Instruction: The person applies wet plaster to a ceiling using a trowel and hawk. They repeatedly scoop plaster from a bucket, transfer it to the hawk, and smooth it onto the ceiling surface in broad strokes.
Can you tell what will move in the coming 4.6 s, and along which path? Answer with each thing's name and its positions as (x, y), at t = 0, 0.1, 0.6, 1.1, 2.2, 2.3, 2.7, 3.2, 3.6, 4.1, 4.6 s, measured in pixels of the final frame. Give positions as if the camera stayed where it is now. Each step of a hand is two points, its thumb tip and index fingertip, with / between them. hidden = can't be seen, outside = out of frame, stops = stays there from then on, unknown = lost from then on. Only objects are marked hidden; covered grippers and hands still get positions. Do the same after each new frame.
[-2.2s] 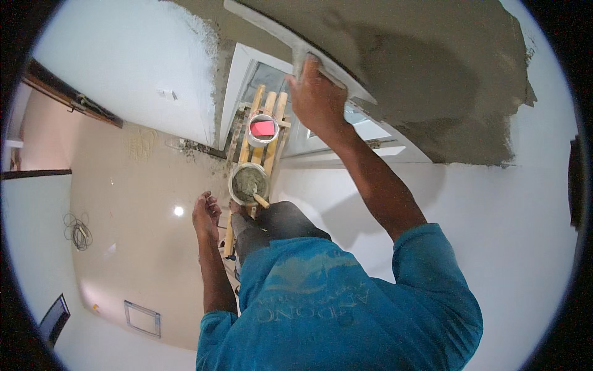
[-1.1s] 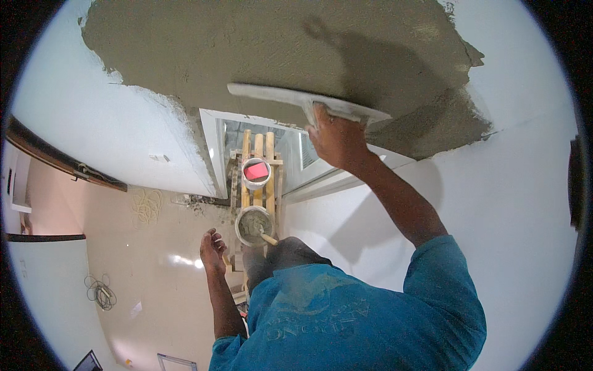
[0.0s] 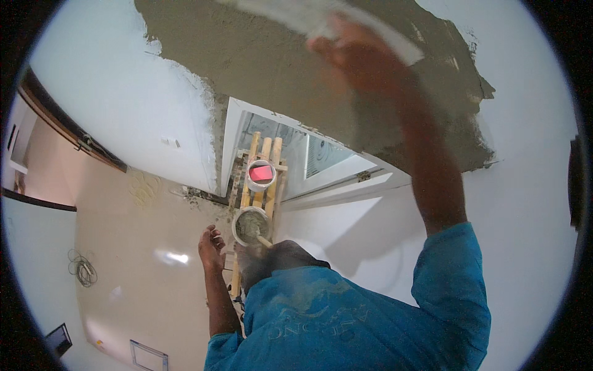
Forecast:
long rectangular plastering float: (324, 20) (395, 10) (294, 68) (389, 33) (345, 29) (388, 56) (429, 112) (443, 168) (347, 200) (280, 231) (255, 257)
left hand: (206, 231)/(214, 226) (204, 234)/(211, 230) (207, 222)/(215, 219) (210, 214)/(218, 212) (238, 205)/(243, 207) (239, 206)/(244, 208) (246, 206)/(252, 206) (298, 194)/(293, 196) (339, 164)/(332, 158) (271, 236)/(276, 222) (240, 258)/(244, 255)
right hand: (312, 47)/(324, 19) (353, 24)/outside (286, 101)/(298, 84) (392, 59)/(399, 52) (309, 76)/(323, 67) (349, 91)/(365, 82) (413, 139)/(406, 123) (431, 181)/(426, 171) (347, 200)/(336, 189) (279, 237)/(268, 239) (264, 251)/(266, 255)

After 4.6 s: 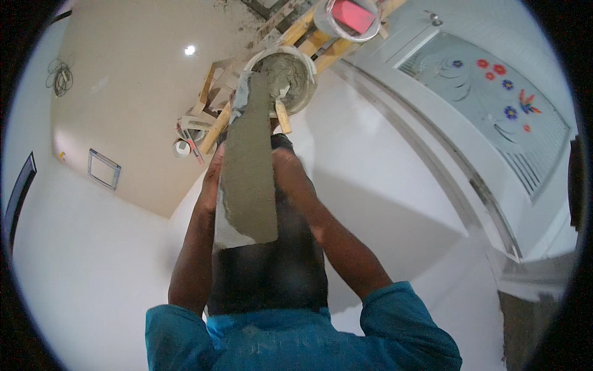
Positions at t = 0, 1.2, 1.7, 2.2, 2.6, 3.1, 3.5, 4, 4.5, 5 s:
long rectangular plastering float: (248, 158) (197, 94) (193, 89) (262, 82) (263, 81) (243, 79) (239, 93) (386, 179) (479, 309) (509, 277)
small wooden-handled trowel: (280, 104) (286, 102) (292, 102) (297, 112) (298, 115) (312, 113) (276, 107) stops
left hand: (216, 155)/(231, 143) (191, 94)/(197, 92) (190, 87)/(198, 86) (258, 80)/(266, 77) (266, 85)/(275, 78) (238, 75)/(246, 67) (233, 101)/(246, 90) (378, 196)/(399, 176) (455, 333)/(473, 297) (501, 286)/(506, 271)
right hand: (272, 154)/(270, 158) (283, 108)/(287, 105) (302, 119)/(304, 113) (288, 141)/(296, 125) (288, 143)/(297, 129) (304, 143)/(309, 135) (292, 135)/(297, 122) (344, 238)/(359, 227) (436, 323)/(451, 321) (489, 289)/(501, 280)

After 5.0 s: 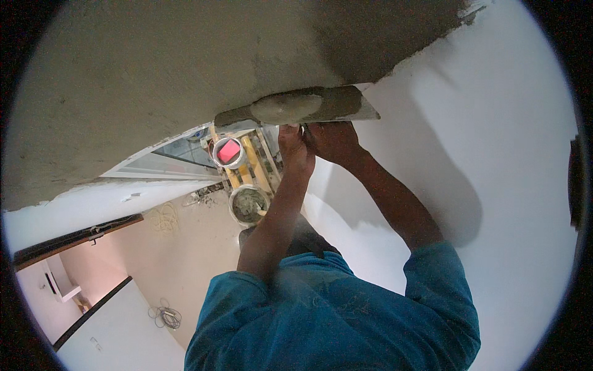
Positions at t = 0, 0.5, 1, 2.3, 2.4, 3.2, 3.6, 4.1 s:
long rectangular plastering float: (296, 107) (308, 50) (454, 1) outside hidden outside (192, 38) outside
left hand: (294, 121)/(295, 111) (271, 132)/(274, 122) (224, 180)/(230, 172) (205, 215)/(209, 209) (204, 217)/(209, 211) (197, 231)/(202, 225) (197, 226)/(202, 219) (187, 237)/(193, 235)
right hand: (301, 132)/(305, 113) (324, 69)/(335, 46) outside unknown

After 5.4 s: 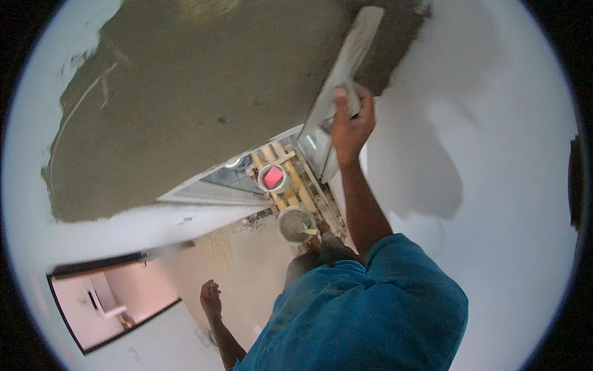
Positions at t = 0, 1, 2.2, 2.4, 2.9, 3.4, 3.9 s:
long rectangular plastering float: (341, 83) (132, 177) (281, 187) (255, 246) (263, 269) (277, 237) (277, 224)
small wooden-handled trowel: (307, 230) (307, 230) (307, 230) (307, 230) (307, 230) (305, 215) (306, 211)
left hand: (214, 286)/(214, 281) (246, 309)/(245, 305) (273, 253)/(279, 248) (269, 252)/(276, 249) (274, 262)/(276, 267) (289, 234)/(286, 238) (291, 229)/(288, 227)
right hand: (327, 95)/(338, 90) (145, 201)/(138, 184) (297, 210)/(302, 201) (275, 257)/(272, 246) (317, 231)/(320, 223) (317, 218)/(313, 213) (317, 215)/(315, 211)

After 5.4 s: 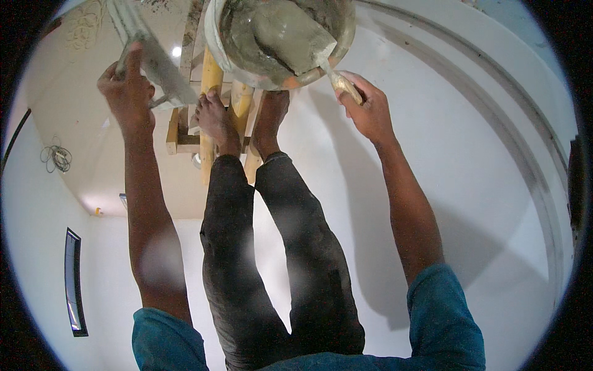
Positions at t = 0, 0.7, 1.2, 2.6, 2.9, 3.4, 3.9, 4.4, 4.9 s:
long rectangular plastering float: (148, 51) (257, 36) (264, 35) hidden hidden hidden hidden hidden hidden
small wooden-handled trowel: (320, 60) (341, 97) (355, 87) hidden hidden hidden (361, 125) stops
left hand: (140, 52)/(133, 61) (259, 6)/(260, 9) (246, 10)/(255, 10) unknown
right hand: (340, 92)/(340, 75) (317, 176)/(346, 142) (346, 180)/(370, 141) (497, 369)/(520, 343) unknown

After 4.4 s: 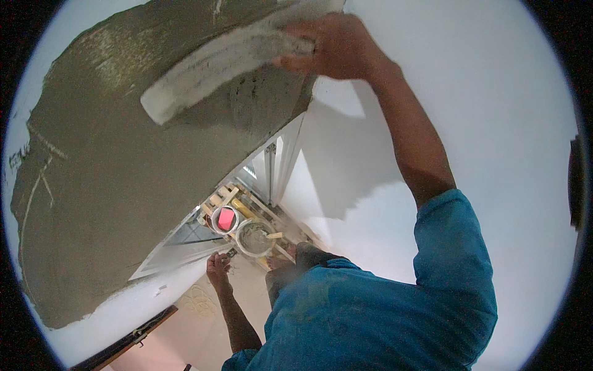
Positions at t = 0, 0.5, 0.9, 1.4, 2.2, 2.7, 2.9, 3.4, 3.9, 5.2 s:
long rectangular plastering float: (241, 54) (287, 128) (272, 143) (262, 74) (280, 164) (245, 140) (262, 151) (253, 141) outside (160, 150)
left hand: (217, 255)/(218, 252) (209, 275)/(211, 272) (223, 279)/(226, 278) (219, 272)/(223, 271) (221, 284)/(225, 282) (224, 287)/(227, 284) (225, 284)/(229, 282) (227, 287)/(230, 285) (222, 278)/(226, 276) (222, 292)/(228, 287)
right hand: (278, 62)/(280, 26) (307, 134)/(306, 112) (287, 155)/(272, 143) (296, 85)/(297, 67) (290, 171)/(287, 152) (267, 146)/(271, 131) (276, 163)/(276, 144) (267, 153)/(272, 136) (281, 22)/outside (200, 174)/(192, 137)

